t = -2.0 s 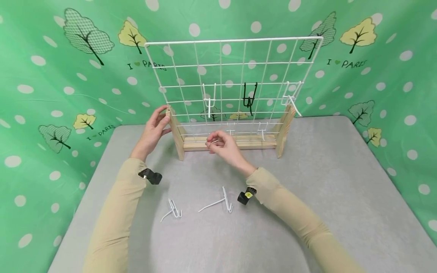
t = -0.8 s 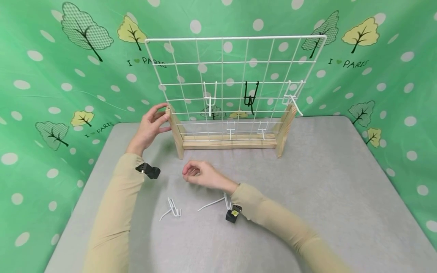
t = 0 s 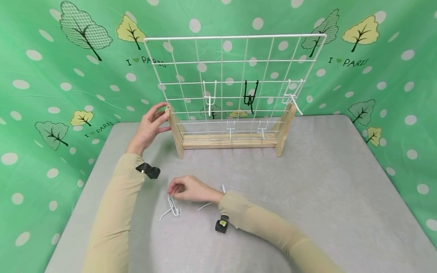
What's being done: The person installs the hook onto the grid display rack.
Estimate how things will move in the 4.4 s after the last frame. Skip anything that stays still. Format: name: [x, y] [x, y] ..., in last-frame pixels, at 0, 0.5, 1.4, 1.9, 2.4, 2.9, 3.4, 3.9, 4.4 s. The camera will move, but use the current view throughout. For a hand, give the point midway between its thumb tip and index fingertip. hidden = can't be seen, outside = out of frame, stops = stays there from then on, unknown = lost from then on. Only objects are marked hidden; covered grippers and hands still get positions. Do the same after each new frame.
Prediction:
small white wire hook: [172, 208] [172, 209] [180, 207] [184, 206] [185, 188] [189, 178] [191, 163] [194, 157] [197, 147]
right hand: [167, 196] [161, 201] [173, 206] [180, 206] [183, 191] [187, 179] [190, 165] [192, 158] [196, 147]

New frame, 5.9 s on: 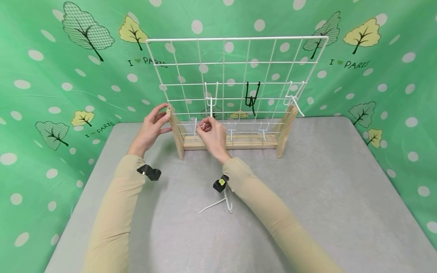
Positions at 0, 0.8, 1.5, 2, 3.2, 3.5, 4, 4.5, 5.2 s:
right hand: [197, 126] [194, 135] [195, 140] [200, 146] [205, 174] [207, 179] [211, 191] [216, 200] [219, 202]

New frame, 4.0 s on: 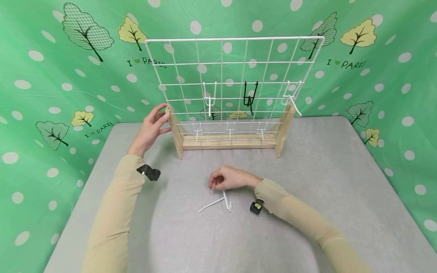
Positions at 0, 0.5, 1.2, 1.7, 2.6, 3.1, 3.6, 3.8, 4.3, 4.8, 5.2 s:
long white wire hook: [222, 199] [223, 199] [224, 199] [212, 191] [206, 178] [207, 165] [204, 157] [204, 152] [201, 145] [197, 139] [193, 134]
right hand: [210, 190] [215, 199] [218, 201] [211, 190] [209, 175] [211, 164] [208, 156] [208, 152] [205, 143] [203, 136] [200, 130]

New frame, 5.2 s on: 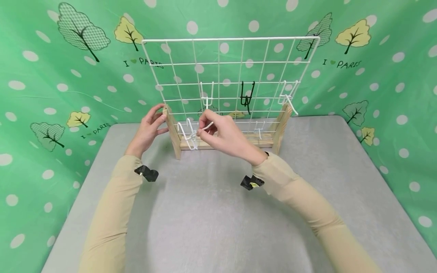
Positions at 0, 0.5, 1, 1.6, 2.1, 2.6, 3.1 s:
long white wire hook: [190, 134] [188, 125] [183, 116] [172, 106] [168, 96] stops
right hand: [197, 130] [196, 121] [192, 109] [179, 96] [171, 87] [163, 86] [166, 92]

